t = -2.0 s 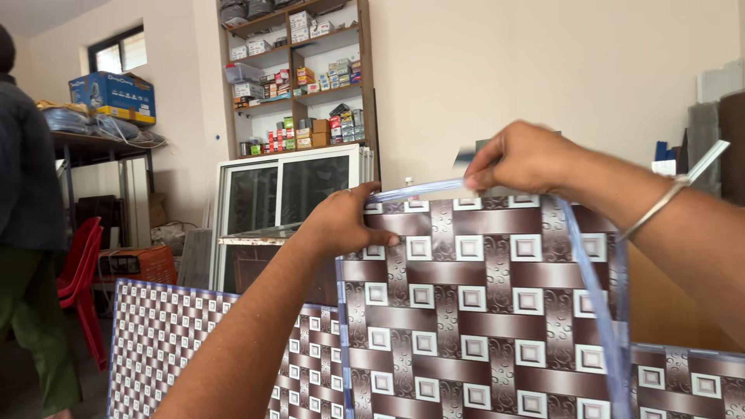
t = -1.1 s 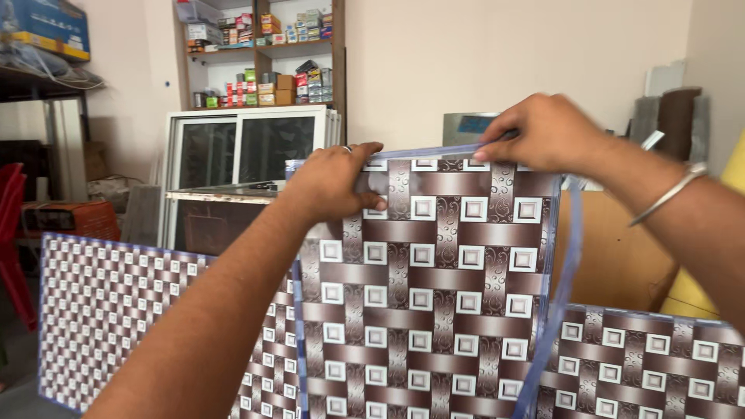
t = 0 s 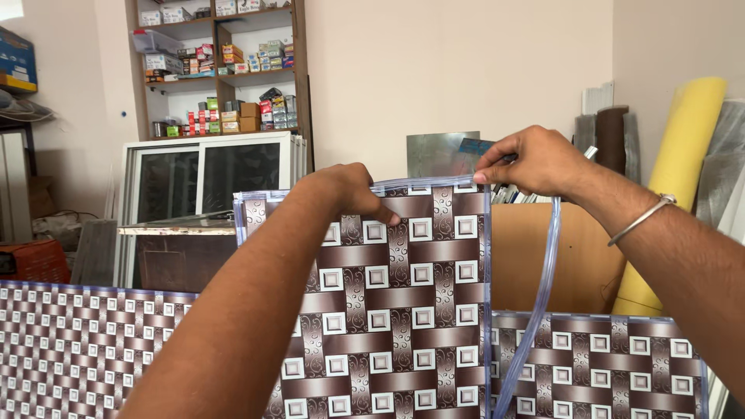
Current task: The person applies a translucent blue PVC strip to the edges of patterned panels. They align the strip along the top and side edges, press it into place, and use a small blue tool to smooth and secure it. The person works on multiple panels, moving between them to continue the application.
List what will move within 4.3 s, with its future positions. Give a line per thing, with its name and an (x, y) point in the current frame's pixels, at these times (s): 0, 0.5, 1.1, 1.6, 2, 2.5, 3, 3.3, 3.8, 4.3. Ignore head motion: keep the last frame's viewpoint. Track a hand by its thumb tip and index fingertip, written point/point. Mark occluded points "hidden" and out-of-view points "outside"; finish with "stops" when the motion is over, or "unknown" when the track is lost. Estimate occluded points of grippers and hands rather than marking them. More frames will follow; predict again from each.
patterned panel with blue edging: (378, 308) (367, 307) (366, 305) (351, 294) (351, 295) (347, 292) (345, 289) (347, 284) (351, 289) (358, 290)
translucent blue PVC strip: (547, 279) (531, 278) (564, 281) (539, 282) (513, 275) (509, 282) (506, 278) stops
small blue blade tool: (476, 147) (460, 151) (491, 146) (493, 139) (509, 105) (492, 165) (484, 157) (479, 156) (479, 160) (487, 155)
left hand: (393, 228)/(363, 201) (451, 220)/(427, 191) (440, 226)/(422, 200) (468, 172)/(462, 164) (465, 172)/(462, 169) (469, 174)/(462, 171) (473, 172)/(463, 173) (473, 173)/(463, 173) (475, 174)/(465, 173) (473, 167)/(467, 162)
right hand: (477, 181)/(482, 174) (464, 182)/(468, 172) (495, 174)/(495, 168) (494, 169)/(494, 163) (515, 152)/(502, 125) (507, 170)/(496, 166) (498, 165)/(489, 173) stops

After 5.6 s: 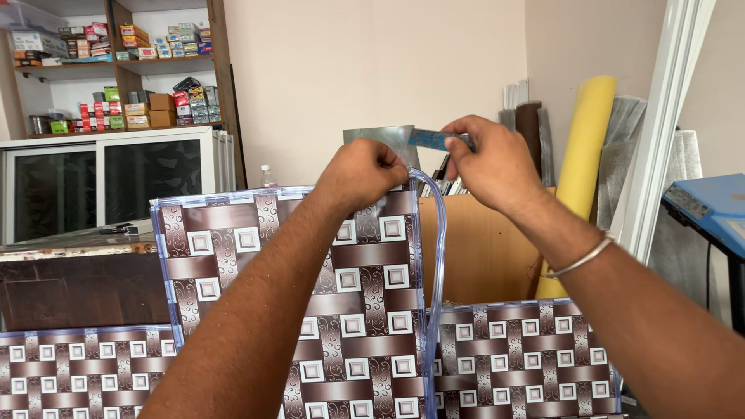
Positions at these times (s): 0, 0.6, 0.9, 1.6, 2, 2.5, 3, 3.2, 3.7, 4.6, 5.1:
patterned panel with blue edging: (297, 312) (295, 303) (292, 304) (292, 303) (295, 299) (294, 301) (297, 298) (291, 298) (299, 298) (293, 290) (320, 298)
translucent blue PVC strip: (439, 279) (439, 272) (440, 273) (427, 274) (433, 267) (432, 273) (424, 275) (418, 277) (425, 297) (453, 239) (633, 365)
small blue blade tool: (433, 140) (412, 154) (407, 157) (402, 157) (410, 151) (399, 154) (414, 156) (415, 148) (417, 128) (540, 242) (594, 291)
left hand: (404, 174)/(395, 173) (403, 168)/(397, 167) (404, 167)/(398, 167) (403, 166)/(398, 162) (400, 159)/(396, 156) (402, 161)/(398, 158) (398, 157)/(394, 155) (397, 154)/(395, 154) (395, 151)/(392, 154) (394, 150)/(393, 152) (399, 206)/(403, 162)
right hand: (449, 145)/(444, 140) (432, 147)/(430, 163) (426, 157)/(422, 173) (424, 158)/(422, 176) (427, 148)/(428, 169) (418, 153)/(424, 178) (425, 157)/(418, 174) (414, 160)/(412, 183) (424, 146)/(412, 138) (460, 139)/(455, 130) (622, 308)/(605, 303)

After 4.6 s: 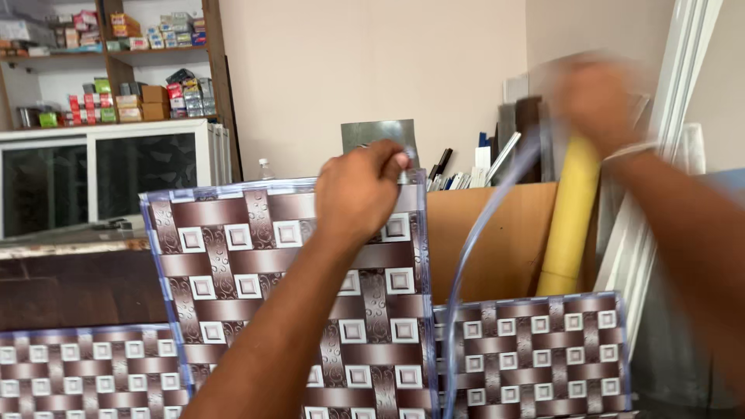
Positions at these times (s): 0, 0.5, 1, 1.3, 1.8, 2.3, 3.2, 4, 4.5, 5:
patterned panel with blue edging: (297, 305) (325, 316) (323, 322) (320, 317) (330, 343) (280, 418) outside outside outside outside
translucent blue PVC strip: (468, 250) (667, 391) hidden hidden hidden hidden hidden hidden hidden hidden
small blue blade tool: (562, 254) (618, 306) (515, 380) (449, 322) hidden hidden hidden outside outside outside
left hand: (406, 155)/(405, 157) (412, 216)/(416, 167) (406, 214)/(412, 176) (420, 191)/(419, 168) (411, 166)/(397, 142) (171, 309)/(105, 280) outside outside outside outside
right hand: (477, 143)/(471, 133) (650, 326)/(630, 320) (517, 404)/(517, 402) (428, 320)/(430, 309) outside outside outside outside outside outside

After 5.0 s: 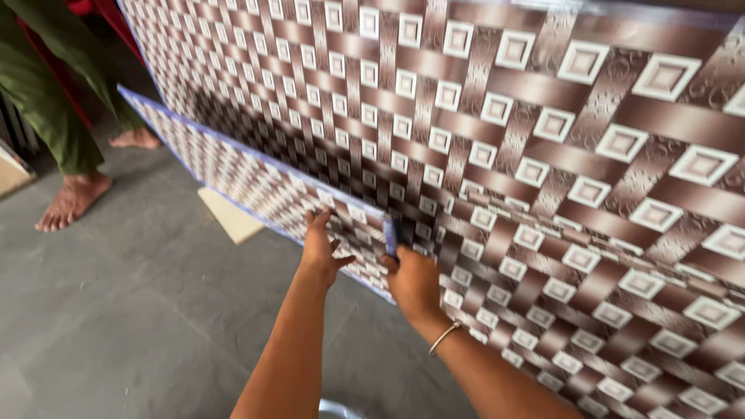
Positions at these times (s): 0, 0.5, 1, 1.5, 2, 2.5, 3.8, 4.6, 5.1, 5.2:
patterned panel with blue edging: (274, 198) (257, 168) (277, 226) stops
small blue blade tool: (461, 291) (437, 308) outside outside outside (266, 374) outside outside (283, 385) (325, 357)
long translucent blue PVC strip: (338, 409) (338, 409) (338, 409) (297, 403) (301, 371) outside outside (360, 372) outside (289, 411)
left hand: (329, 211)/(308, 211) (340, 215)/(321, 209) (476, 396)/(464, 363) (385, 341)/(377, 320) (251, 411)/(229, 402) outside outside outside outside outside
right hand: (383, 256)/(394, 262) (422, 329)/(434, 305) outside outside outside outside outside outside (290, 408)/(285, 400) (331, 384)/(321, 381)

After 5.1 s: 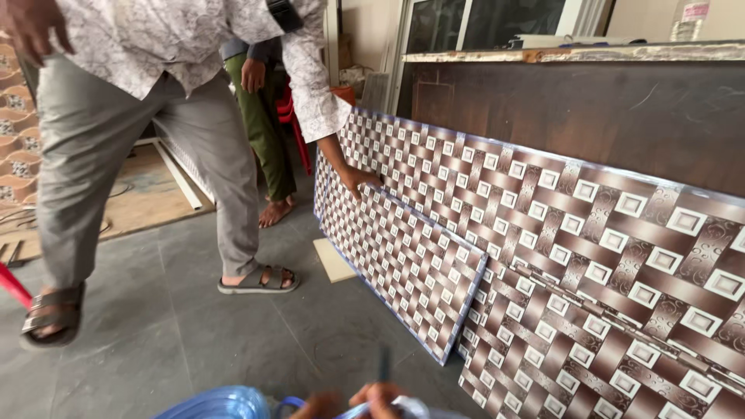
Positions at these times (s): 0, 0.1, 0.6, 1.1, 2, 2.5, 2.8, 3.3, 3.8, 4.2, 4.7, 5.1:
small blue blade tool: (384, 367) (421, 351) (448, 337) (342, 373) (633, 359) outside outside outside outside outside hidden hidden
long translucent blue PVC strip: (355, 410) (372, 406) outside outside (470, 394) outside outside outside outside outside outside hidden
left hand: (338, 396)/(335, 362) (339, 397)/(337, 366) outside outside (585, 238)/(618, 246) (469, 348)/(472, 338) outside outside outside outside outside outside
right hand: (386, 382)/(381, 381) (423, 370)/(413, 371) (444, 359)/(434, 361) (338, 404)/(327, 408) (599, 370)/(593, 369) outside outside outside outside outside outside outside

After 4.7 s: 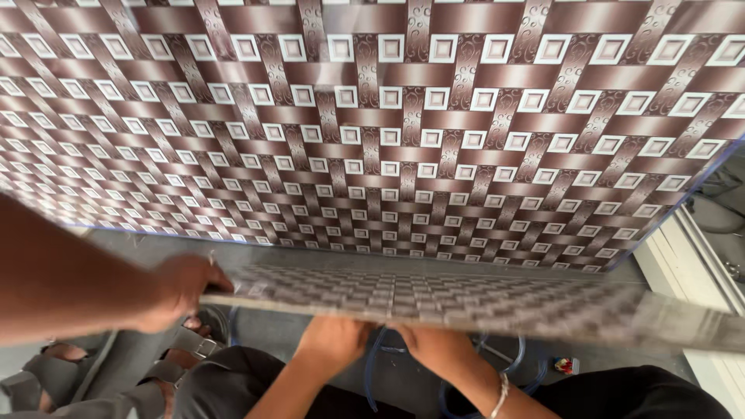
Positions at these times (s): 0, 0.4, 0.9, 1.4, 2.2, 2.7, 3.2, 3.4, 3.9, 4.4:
long translucent blue PVC strip: (372, 355) hidden hidden hidden hidden (285, 307) (429, 274) (422, 279) (306, 255) (367, 272)
stack of unedged patterned panels: (466, 305) (466, 305) (466, 305) (466, 305) (466, 305) (445, 277) (450, 251) (450, 258) (341, 226) (318, 201)
left hand: (371, 327)/(373, 307) (365, 337)/(370, 306) (370, 336)/(373, 308) (374, 334)/(378, 305) (380, 329)/(379, 311) (382, 282)/(381, 291) (372, 215)/(393, 229) (366, 220)/(385, 230) (241, 166)/(268, 191) (352, 234)/(356, 225)
right hand: (393, 325)/(397, 305) (401, 335)/(396, 306) (404, 334)/(401, 308) (408, 334)/(408, 309) (404, 327)/(406, 299) (431, 332)/(430, 299) (695, 293)/(712, 312) (687, 284)/(701, 300) (544, 199)/(572, 205) (424, 217)/(439, 191)

